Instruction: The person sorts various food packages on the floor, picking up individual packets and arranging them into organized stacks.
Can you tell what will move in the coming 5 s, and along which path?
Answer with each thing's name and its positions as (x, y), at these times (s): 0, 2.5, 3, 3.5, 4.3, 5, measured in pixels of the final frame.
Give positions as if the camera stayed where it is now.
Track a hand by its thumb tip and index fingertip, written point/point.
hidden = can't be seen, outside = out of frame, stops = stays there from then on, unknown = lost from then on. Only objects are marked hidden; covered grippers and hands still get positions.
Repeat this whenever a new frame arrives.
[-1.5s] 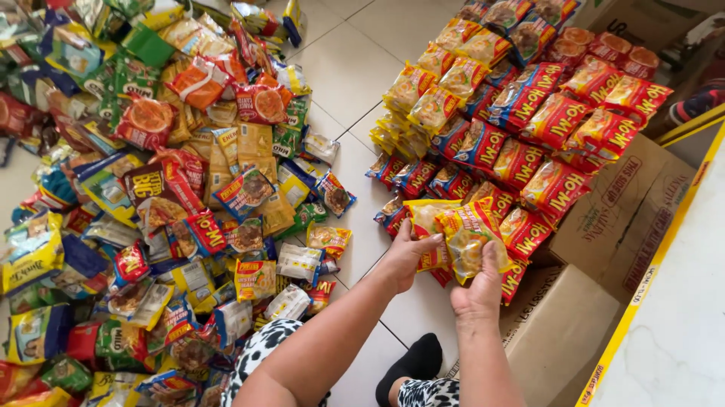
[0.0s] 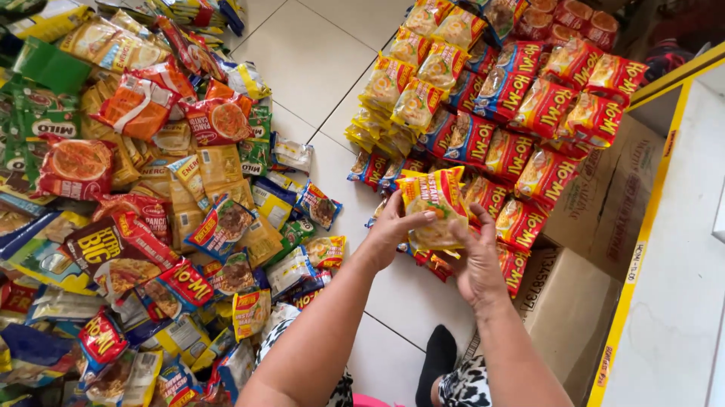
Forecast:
yellow Payless noodle packet: (436, 210) hidden hidden (520, 312) (398, 215) (383, 185)
yellow Payless noodle packet: (410, 194) hidden hidden (482, 299) (374, 196) (353, 165)
red and blue Ho-Mi noodle packet: (368, 170) (368, 170) (418, 176) (429, 180) (438, 186) (438, 186)
left hand: (431, 214)/(420, 185) (400, 203)/(384, 188) (407, 188)/(401, 170) (418, 183)/(406, 163) (377, 217)/(378, 200) (334, 168)/(332, 152)

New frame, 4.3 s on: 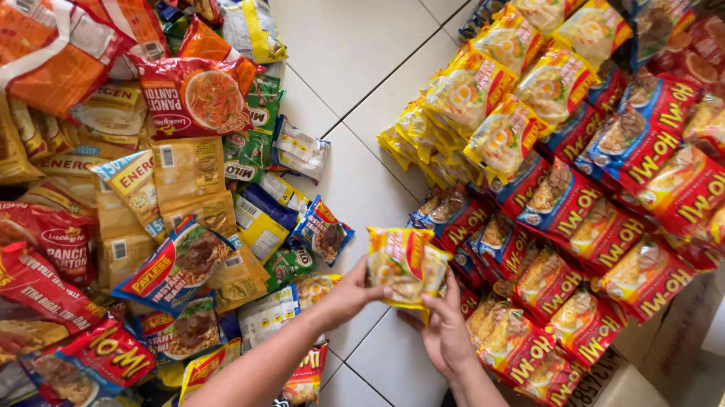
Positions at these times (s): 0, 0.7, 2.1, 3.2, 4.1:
yellow Payless noodle packet: (408, 269) (378, 197) (372, 190) (385, 196) (385, 196)
yellow Payless noodle packet: (382, 240) (351, 172) (349, 154) (353, 169) (353, 169)
blue Payless noodle packet: (323, 231) (323, 231) (323, 231) (323, 231) (281, 262)
white and blue noodle packet: (300, 151) (300, 151) (300, 151) (288, 149) (275, 152)
left hand: (394, 293)/(394, 258) (331, 181)/(332, 159) (333, 204)/(343, 178) (280, 181)/(298, 151) (266, 253)/(263, 242)
right hand: (425, 294)/(439, 265) (376, 212)/(380, 210) (380, 207)/(367, 185) (336, 234)/(338, 206) (327, 318)/(326, 284)

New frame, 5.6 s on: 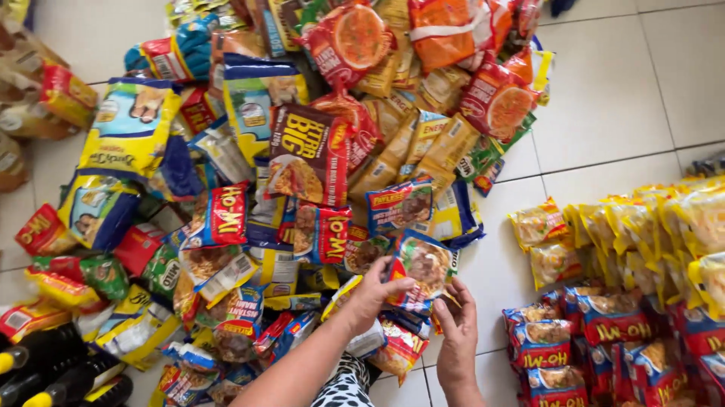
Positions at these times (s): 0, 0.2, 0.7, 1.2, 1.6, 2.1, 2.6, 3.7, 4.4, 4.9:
yellow Payless noodle packet: (443, 310) (443, 310) (443, 310) (443, 310) (443, 310) (443, 310) (443, 310) (443, 322) (423, 282) (413, 289)
blue Payless noodle packet: (420, 269) (409, 227) hidden hidden hidden hidden hidden hidden hidden hidden
blue Payless noodle packet: (398, 293) (398, 293) (398, 293) (399, 298) (410, 298) (411, 320) (409, 310) (294, 178) stops
red Ho-Mi noodle packet: (398, 348) (398, 348) (398, 348) (398, 348) (398, 348) (398, 348) (398, 348) (398, 348) (393, 363) (403, 349)
left hand: (410, 279)/(405, 258) (399, 234)/(399, 218) (408, 172)/(387, 133) (390, 320)/(405, 301) (407, 299)/(404, 291) (416, 288)/(419, 287) (412, 301)/(413, 278) (419, 320)/(419, 321) (404, 273)/(414, 255) (409, 278)/(411, 267)
right hand: (442, 303)/(457, 280) (456, 316)/(460, 301) (438, 327)/(443, 318) (407, 351)/(417, 336) (430, 334)/(438, 321) (420, 336)/(427, 313) (424, 338)/(434, 319) (457, 339)/(456, 330) (404, 368)/(412, 365) (442, 321)/(446, 305)

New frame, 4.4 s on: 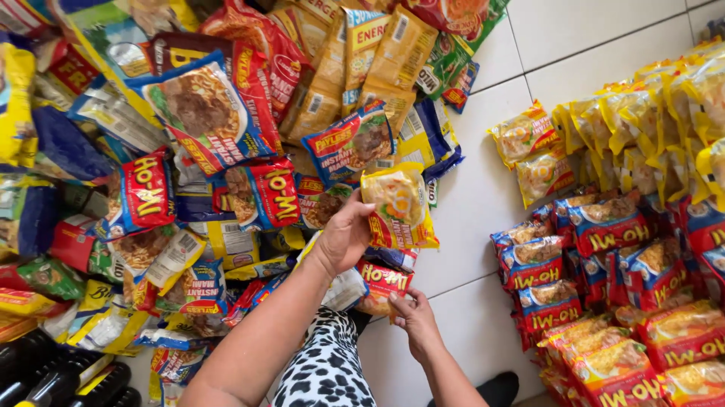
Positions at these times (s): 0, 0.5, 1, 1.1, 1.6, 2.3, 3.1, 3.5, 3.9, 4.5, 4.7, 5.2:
yellow Payless noodle packet: (399, 207) (373, 221) (399, 229) (398, 229) (400, 235) (312, 278) outside outside outside outside outside outside
yellow Payless noodle packet: (174, 259) (174, 259) (174, 259) (174, 259) (174, 259) (174, 259) (174, 259) (136, 272) (113, 329) (56, 379) (28, 386) (356, 284)
blue Payless noodle packet: (350, 145) (350, 145) (350, 145) (360, 132) (357, 211) (312, 43) outside stops
red Ho-Mi noodle packet: (383, 288) (394, 271) stops
left hand: (372, 205)/(383, 180) (379, 209)/(382, 194) (357, 163)/(361, 122) (352, 175)/(360, 134) (343, 252)/(343, 238) (212, 269)/(201, 258) (148, 295)/(128, 280) (124, 301)/(100, 286) (7, 332)/(50, 297) outside/(29, 332) outside/(24, 333) (282, 268)/(356, 235)
right hand: (392, 294)/(401, 287) (425, 245)/(429, 226) (430, 239)/(439, 222) (431, 239)/(440, 220) (426, 237)/(440, 221) (375, 265)/(382, 236) outside/(223, 356) (246, 335)/(257, 296) (238, 328)/(249, 291) (218, 356)/(242, 299) (234, 356)/(261, 302) (482, 345)/(517, 296)

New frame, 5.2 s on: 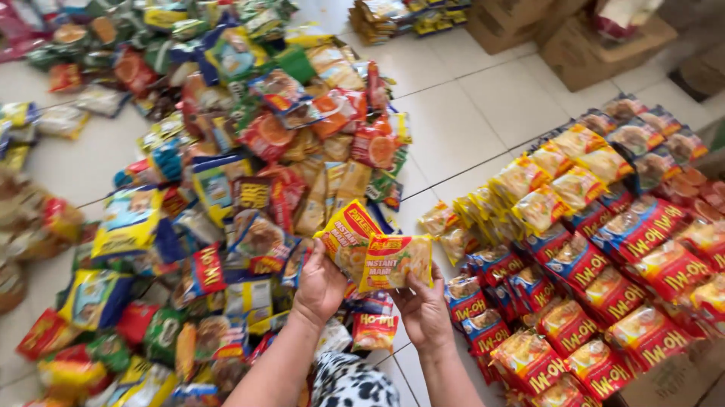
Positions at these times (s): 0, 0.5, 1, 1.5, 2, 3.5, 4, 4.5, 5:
yellow Payless noodle packet: (398, 262) (434, 258) (438, 253) (437, 264) (444, 261) (442, 260) (429, 250) stops
yellow Payless noodle packet: (348, 237) (424, 229) (421, 233) (429, 238) (432, 232) (412, 219) stops
blue and yellow pouch: (380, 224) (380, 224) (380, 224) (380, 224) (380, 224) (380, 224) (395, 231) (371, 110) hidden
left hand: (318, 236)/(345, 225) (407, 227)/(417, 230) (417, 238)/(415, 237) (423, 234)/(417, 229) (411, 250)/(417, 239) (405, 254)/(404, 229) (395, 243)/(390, 235) (345, 91)/(355, 105) (385, 126)/(384, 99)
right hand: (413, 278)/(429, 262) (439, 273)/(445, 272) (446, 268)/(449, 266) (444, 279)/(447, 274) (450, 279)/(452, 273) (438, 278)/(440, 268) (405, 291)/(407, 283) (415, 307)/(415, 303) (410, 315)/(411, 309)

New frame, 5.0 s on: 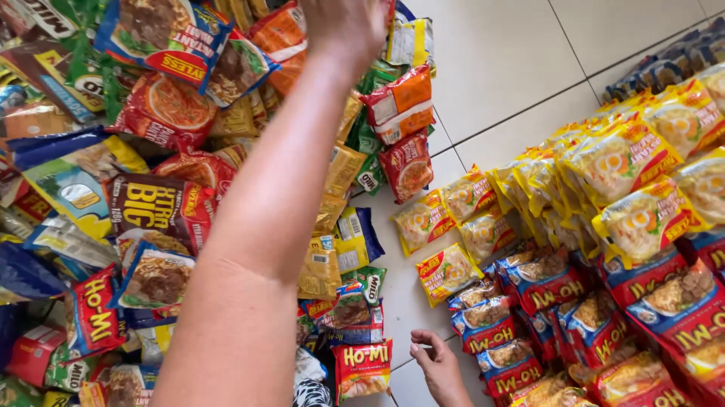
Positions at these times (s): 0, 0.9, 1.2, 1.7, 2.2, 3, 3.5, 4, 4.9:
red Ho-Mi noodle packet: (362, 369) (362, 369) (362, 369) (362, 369) (392, 368) (404, 370) (374, 383) stops
red Pancit Canton packet: (407, 165) (413, 189) (464, 121) hidden hidden hidden (442, 21) stops
orange noodle packet: (400, 104) (411, 132) (452, 71) hidden hidden hidden hidden outside outside
green Milo sachet bundle: (365, 284) (365, 284) (365, 284) (365, 284) (365, 284) (365, 284) (365, 284) (358, 317) (190, 274)
left hand: (391, 48)/outside (411, 163)/(423, 146) (424, 97)/(431, 77) (386, 293)/(402, 253) (363, 334)/(384, 304) (356, 317)/(369, 294) (341, 356)/(348, 346) (337, 338)/(333, 299) (203, 323)/(210, 255)
right hand: (412, 350)/(414, 337) (398, 380)/(400, 364) (398, 381)/(399, 367) (388, 381)/(395, 366) (400, 371)/(410, 355) (408, 364)/(431, 344) (386, 305)/(400, 288) (360, 327)/(374, 313) (356, 360)/(358, 323)

